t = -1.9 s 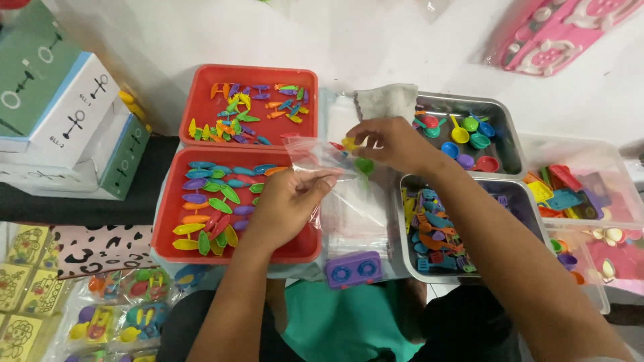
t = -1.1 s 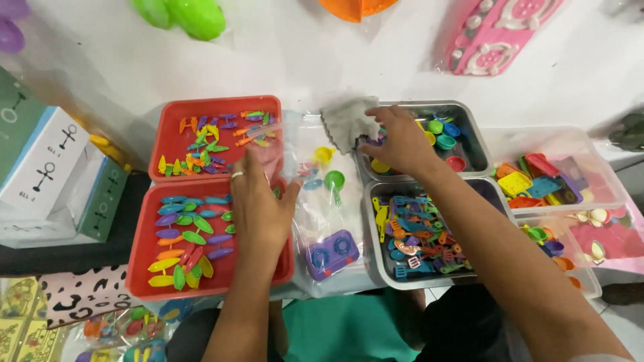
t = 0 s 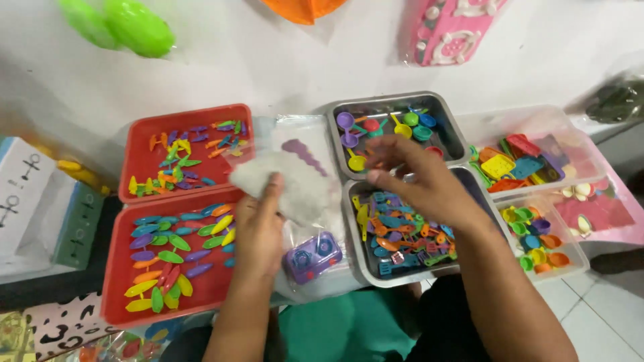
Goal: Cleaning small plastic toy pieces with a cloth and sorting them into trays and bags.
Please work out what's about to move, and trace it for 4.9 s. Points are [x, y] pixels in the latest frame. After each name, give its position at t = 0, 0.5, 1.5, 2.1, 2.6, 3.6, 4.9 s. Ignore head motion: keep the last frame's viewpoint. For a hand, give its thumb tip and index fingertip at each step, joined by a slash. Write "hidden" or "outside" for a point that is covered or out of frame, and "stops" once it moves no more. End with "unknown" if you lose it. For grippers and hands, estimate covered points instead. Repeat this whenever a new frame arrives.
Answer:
grey cloth with purple edge: [287, 184] [267, 170] [266, 173] [308, 182] [308, 184] [336, 196] [313, 200]
purple toy utensil set: hidden hidden hidden [438, 189] [441, 184] [367, 171] [349, 174]
green toy utensil set: hidden [424, 187] [420, 189] [385, 204] [385, 204] [385, 204] hidden
left hand: [276, 182]/[288, 188] [269, 170]/[263, 159] [271, 176]/[266, 165] [317, 187]/[320, 187] [316, 188]/[319, 194] [332, 214]/[339, 208] [326, 200]/[315, 185]
right hand: [376, 178]/[368, 155] [441, 193]/[432, 181] [434, 191]/[426, 187] [434, 195]/[440, 189] [457, 190]/[456, 189] [387, 178]/[384, 182] [355, 217]/[355, 218]

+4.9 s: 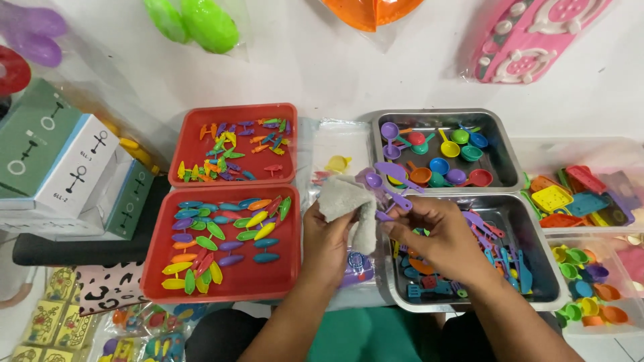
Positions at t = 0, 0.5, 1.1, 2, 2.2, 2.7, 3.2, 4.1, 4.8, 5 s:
grey cloth with purple edge: [349, 207] [353, 207] [369, 215] [377, 224] [377, 227] [376, 230] [380, 204] [357, 211] [383, 220] [385, 226]
purple toy utensil set: [389, 186] [397, 186] [397, 178] [390, 196] [390, 196] [396, 208] [407, 206] [394, 222] [408, 212] [411, 223]
left hand: [362, 209]/[353, 192] [371, 219]/[364, 204] [376, 221]/[373, 200] [381, 221]/[380, 224] [378, 220]/[371, 237] [372, 236]/[379, 242] [379, 226]/[386, 205] [382, 203]/[369, 202] [386, 220]/[386, 216] [386, 220]/[387, 218]
right hand: [389, 230]/[389, 232] [386, 231]/[387, 230] [389, 225]/[392, 218] [417, 205]/[414, 208] [413, 207]/[408, 211] [408, 212]/[405, 208] [419, 204]/[425, 181] [399, 221]/[399, 216] [403, 215]/[402, 203] [405, 208]/[398, 185]

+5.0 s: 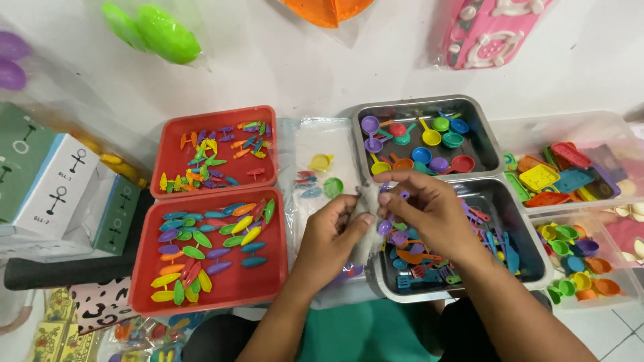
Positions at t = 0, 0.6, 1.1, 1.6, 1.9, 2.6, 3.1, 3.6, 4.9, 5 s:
grey cloth with purple edge: [366, 221] [365, 224] [365, 235] [343, 196] [365, 232] [351, 207] [362, 234] [281, 193] [373, 131] [358, 110]
purple toy utensil set: [392, 216] [388, 230] [388, 232] [377, 220] [394, 227] [384, 194] [379, 201] [396, 173] [302, 176] [302, 176]
left hand: [367, 216]/[369, 213] [370, 220]/[371, 221] [368, 219]/[368, 226] [328, 189]/[344, 195] [372, 226]/[373, 208] [342, 200]/[353, 193] [368, 213]/[349, 220] [255, 186]/[279, 167] [295, 201]/[278, 180] [293, 200]/[269, 177]
right hand: [385, 202]/[377, 179] [384, 206]/[382, 189] [383, 216]/[369, 208] [388, 216]/[388, 193] [385, 220]/[384, 200] [396, 198]/[397, 196] [385, 214]/[386, 212] [411, 178]/[410, 170] [390, 113]/[394, 91] [385, 104]/[400, 82]

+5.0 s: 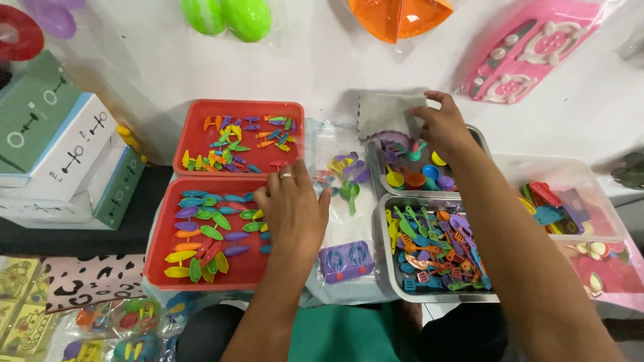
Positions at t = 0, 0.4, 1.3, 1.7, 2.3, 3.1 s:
grey cloth with purple edge: [388, 117] [376, 114] stops
clear plastic zip bag: [297, 165] [297, 165] [305, 154] [339, 143] [344, 167] [334, 177]
left hand: [326, 189]/[304, 165] [309, 191]/[299, 166] [323, 186]/[281, 139] [334, 174]/[342, 169] [342, 179]/[348, 175] [335, 177]/[342, 173]
right hand: [413, 115]/[427, 98] [392, 184]/[402, 139] [327, 143]/[308, 105] [354, 193]/[391, 100] [379, 239]/[369, 202] [352, 154]/[338, 146]

